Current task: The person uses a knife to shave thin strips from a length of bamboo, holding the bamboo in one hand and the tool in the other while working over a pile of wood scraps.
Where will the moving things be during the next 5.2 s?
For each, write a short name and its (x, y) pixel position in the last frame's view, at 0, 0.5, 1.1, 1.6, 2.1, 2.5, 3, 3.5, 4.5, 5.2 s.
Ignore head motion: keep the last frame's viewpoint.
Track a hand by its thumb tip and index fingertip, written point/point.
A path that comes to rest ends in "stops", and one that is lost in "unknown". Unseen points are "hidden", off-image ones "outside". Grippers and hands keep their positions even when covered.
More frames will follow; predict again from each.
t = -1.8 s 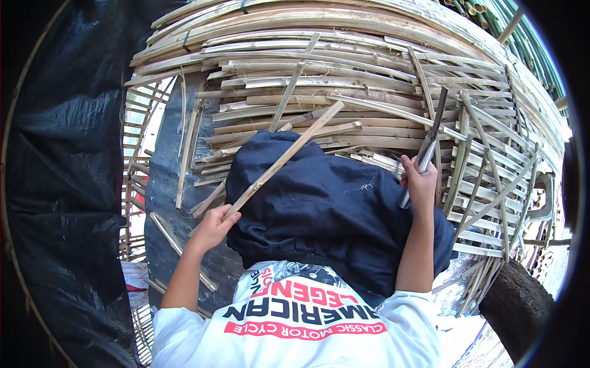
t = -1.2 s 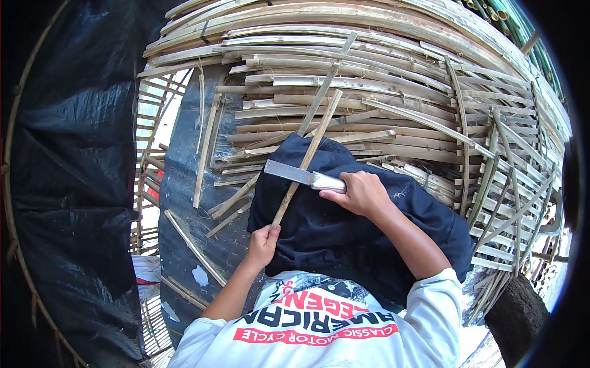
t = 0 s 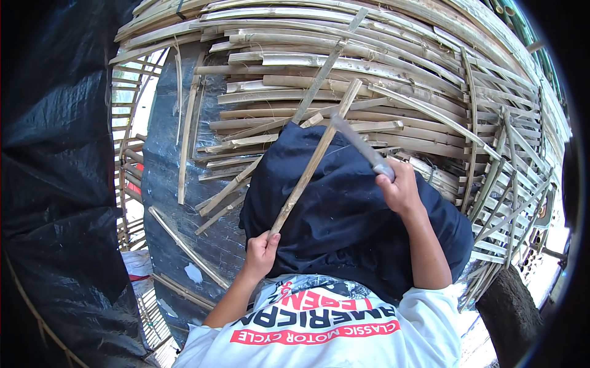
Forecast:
short bamboo strip: (315, 160) (302, 209) (305, 207) (300, 205) (299, 205) (296, 202) (298, 202) (299, 195) (304, 197) (307, 197)
knife with silver handle: (372, 157) (315, 201) (411, 140) (316, 205) (366, 182) (338, 153) (321, 212) (320, 193) (407, 107) (353, 166)
left hand: (277, 234)/(273, 246) (273, 272)/(270, 280) (274, 271)/(272, 278) (273, 269)/(271, 277) (273, 269)/(272, 278) (271, 266)/(270, 279) (273, 268)/(269, 274) (275, 261)/(272, 268) stops
right hand: (369, 172)/(382, 178) (325, 216)/(357, 203) (408, 160)/(421, 165) (326, 217)/(356, 198) (366, 202)/(393, 197) (338, 178)/(366, 167) (332, 227)/(366, 215) (332, 204)/(364, 183) (396, 139)/(422, 144) (355, 184)/(387, 170)

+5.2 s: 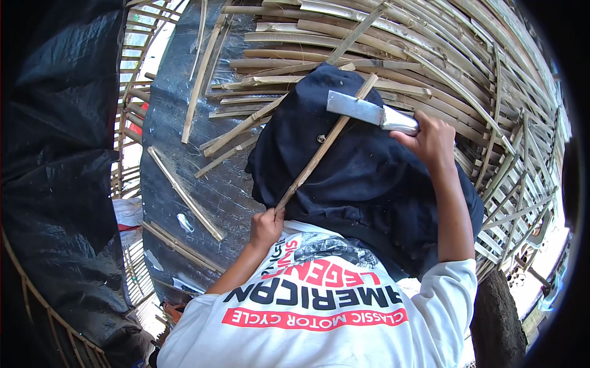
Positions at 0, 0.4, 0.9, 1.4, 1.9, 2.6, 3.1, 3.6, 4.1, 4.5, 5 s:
short bamboo strip: (325, 145) (325, 142) (319, 141) (312, 140) (310, 142) (303, 141) (305, 140) (306, 139) (303, 133) stops
knife with silver handle: (383, 117) (341, 145) (375, 109) (384, 109) (340, 152) (352, 143) (447, 89) (329, 140) (372, 98) (374, 84) (449, 99)
right hand: (385, 134)/(415, 129) (359, 154)/(394, 148) (375, 135)/(409, 132) (391, 127)/(415, 137) (352, 166)/(382, 152) (367, 159)/(397, 156) (442, 101)/(452, 121) (342, 154)/(376, 140) (378, 120)/(413, 119) (381, 105)/(413, 106) (449, 116)/(455, 132)

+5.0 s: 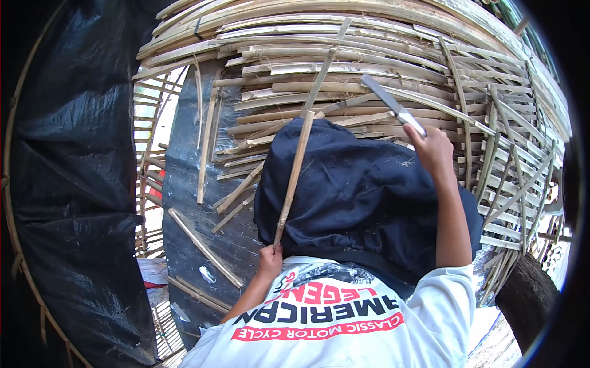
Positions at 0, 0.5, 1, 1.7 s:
short bamboo strip: (293, 180) (274, 109) (452, 119) (465, 159)
knife with silver handle: (401, 112) (470, 260) (416, 293) (406, 305)
left hand: (279, 244)/(276, 256) (259, 188)/(261, 198) (419, 174)/(415, 181) (458, 204)/(458, 202)
right hand: (403, 128)/(419, 140) (465, 268)/(453, 277) (415, 295)/(411, 301) (420, 303)/(419, 308)

